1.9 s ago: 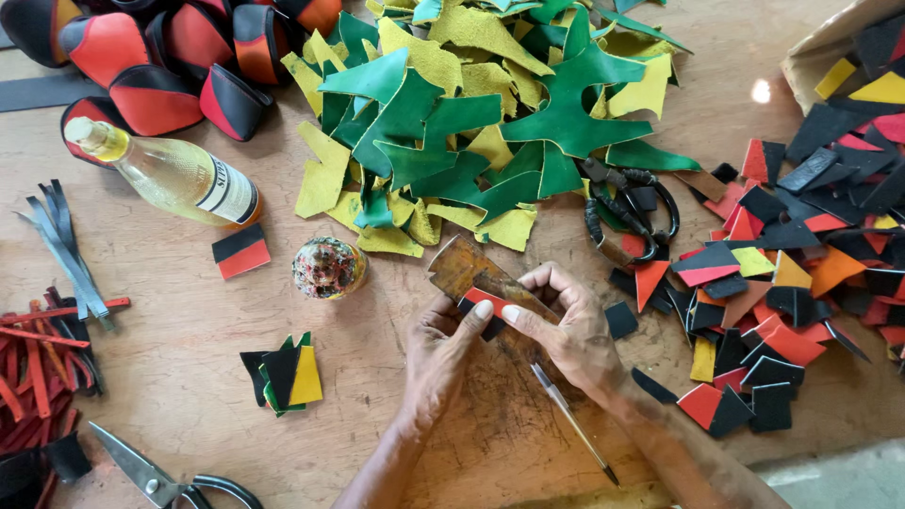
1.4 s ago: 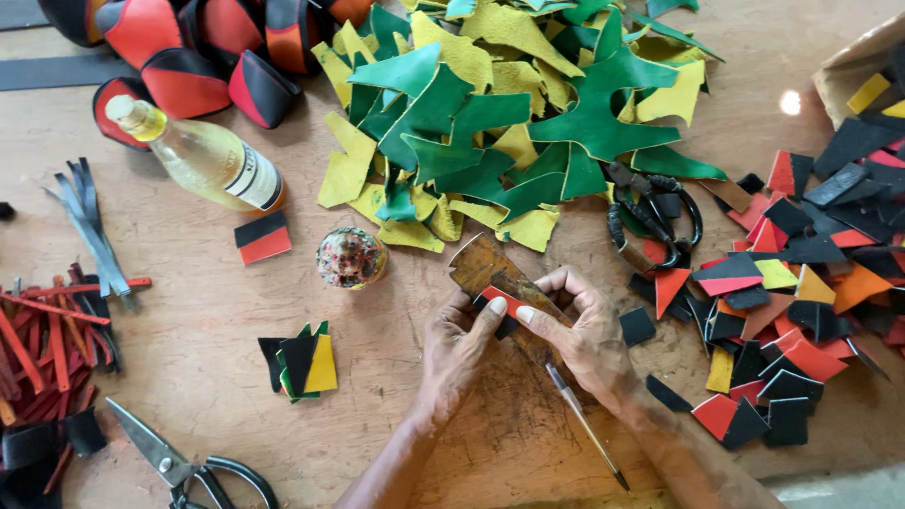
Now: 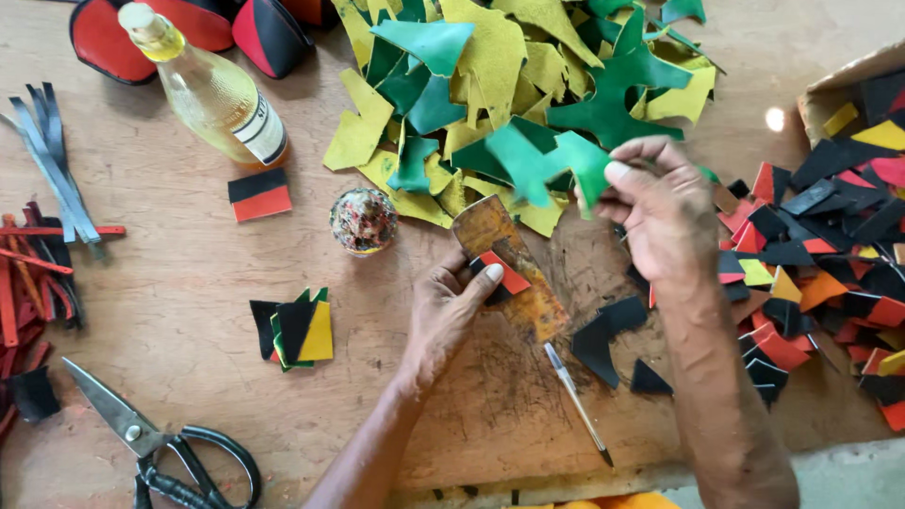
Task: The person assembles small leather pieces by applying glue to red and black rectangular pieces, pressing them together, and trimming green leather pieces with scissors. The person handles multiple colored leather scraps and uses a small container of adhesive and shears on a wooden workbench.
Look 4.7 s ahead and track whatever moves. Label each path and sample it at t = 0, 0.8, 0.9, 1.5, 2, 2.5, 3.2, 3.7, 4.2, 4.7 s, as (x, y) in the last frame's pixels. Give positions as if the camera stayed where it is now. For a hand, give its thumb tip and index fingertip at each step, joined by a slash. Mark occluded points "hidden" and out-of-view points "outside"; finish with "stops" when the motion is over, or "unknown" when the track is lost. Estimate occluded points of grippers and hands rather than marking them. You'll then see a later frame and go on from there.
rusty rectangular metal plate: (511, 267) (574, 302) (587, 309) stops
red and black leather rectangle: (499, 277) (508, 286) (509, 288) (518, 297) stops
green leather piece with pointed triangular tip: (552, 163) (598, 236) (592, 212) (548, 205) (548, 196) (546, 188) (535, 188) (536, 191) (548, 194) (548, 192)
dark shears with wrapped black handles: (669, 179) (669, 179) (669, 179) (667, 225) (666, 304) (614, 347) (568, 325) (564, 328) (573, 334) (574, 333)
left hand: (493, 270)/(496, 245) (580, 254)/(598, 216) (586, 235)/(596, 211) (527, 208)/(519, 188) (525, 203)/(510, 180) (521, 202)/(480, 155) (528, 212)/(510, 162) (533, 221)/(517, 167) (549, 230)/(534, 170) (557, 230)/(545, 173)
right hand: (617, 172)/(620, 158) (634, 243)/(635, 213) (675, 222)/(683, 204) (685, 274)/(682, 250) (649, 347)/(637, 335) (608, 380)/(585, 355) (537, 341)/(557, 332) (533, 345)/(554, 336) (540, 344)/(561, 337) (552, 344)/(568, 340)

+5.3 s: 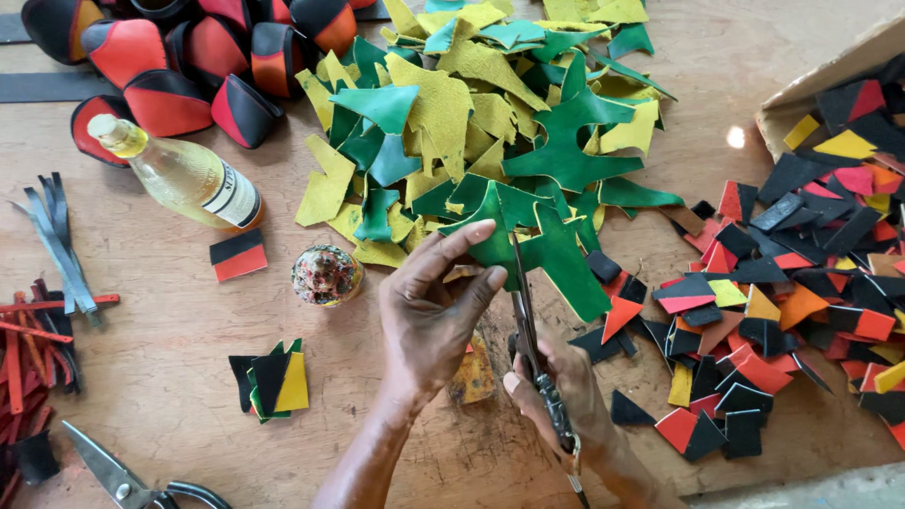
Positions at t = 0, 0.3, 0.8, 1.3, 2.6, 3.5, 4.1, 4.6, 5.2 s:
rusty rectangular metal plate: (474, 361) (474, 361) (474, 361) (474, 361) (467, 325) (450, 314) (466, 313) (463, 316) (471, 326)
red and black leather rectangle: (458, 339) (458, 339) (458, 339) (458, 339) (458, 325) (451, 319) (466, 322) (460, 322) (466, 329)
green leather piece with pointed triangular tip: (492, 238) (503, 243) (519, 240) (498, 244) (481, 309) (465, 293) (477, 292) (530, 280) (486, 302)
green leather offcut: hidden hidden (581, 251) (545, 230) stops
dark shears with wrapped black handles: (534, 361) (548, 359) (556, 349) (561, 256) (520, 266) stops
left hand: (502, 279)/(487, 225) (517, 289)/(502, 235) (531, 283)/(519, 231) (499, 272)/(472, 208) (463, 327)/(461, 299) (451, 300)/(438, 267) (465, 301)/(447, 262) (464, 306)/(451, 268) (471, 313)/(468, 290)
right hand: (504, 372)/(517, 360) (519, 374)/(531, 355) (529, 362)/(537, 355) (552, 282)/(586, 274) (502, 310)/(499, 295) (520, 291)/(507, 260) (497, 298)/(502, 259) (557, 273)/(546, 267) (498, 296)/(485, 299)

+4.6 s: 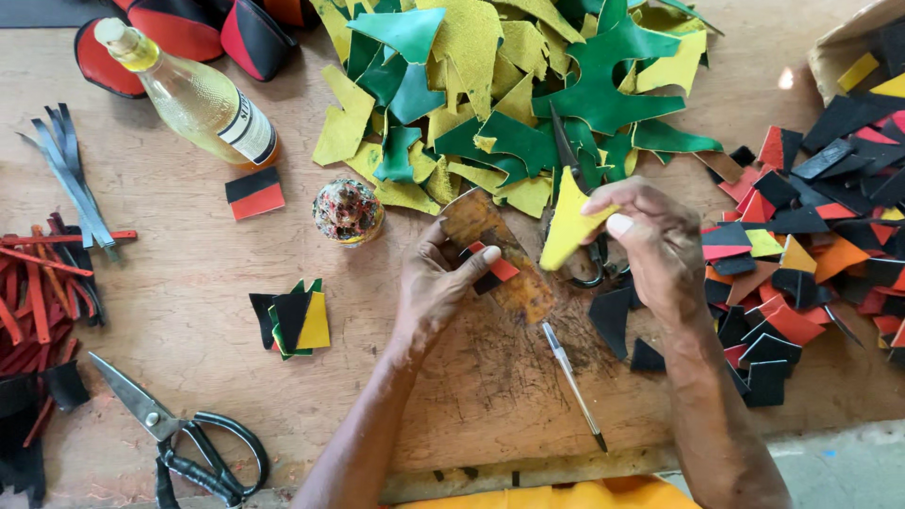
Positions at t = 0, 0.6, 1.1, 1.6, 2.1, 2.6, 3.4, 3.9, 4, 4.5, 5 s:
rusty rectangular metal plate: (499, 256) (508, 266) (498, 265) (500, 265) (516, 275) (508, 265) (494, 252) stops
red and black leather rectangle: (489, 267) (497, 275) (490, 276) (492, 274) (504, 284) (499, 273) (491, 269) (509, 256) (509, 255) (513, 258) (499, 252)
green leather piece with pointed triangular tip: (570, 222) (522, 244) (515, 257) (568, 241) (536, 253) (522, 243) (496, 229) (492, 222) (495, 217) (498, 223) (483, 222)
left hand: (494, 252)/(481, 212) (502, 259)/(499, 235) (497, 256)/(492, 230) (498, 260)/(492, 234) (507, 271)/(505, 244) (505, 260)/(500, 232) (487, 245)/(471, 214) (489, 244)/(481, 218) (468, 226)/(479, 210) (476, 234)/(485, 218) (476, 236)/(474, 218)
right hand: (600, 216)/(590, 208) (534, 238)/(522, 240) (531, 282)/(505, 243) (560, 231)/(552, 212) (516, 249)/(511, 220) (504, 239)/(513, 182) (507, 234)/(523, 199) (521, 237)/(522, 219) (524, 236)/(525, 218) (526, 239)/(528, 216) (502, 287)/(530, 199)

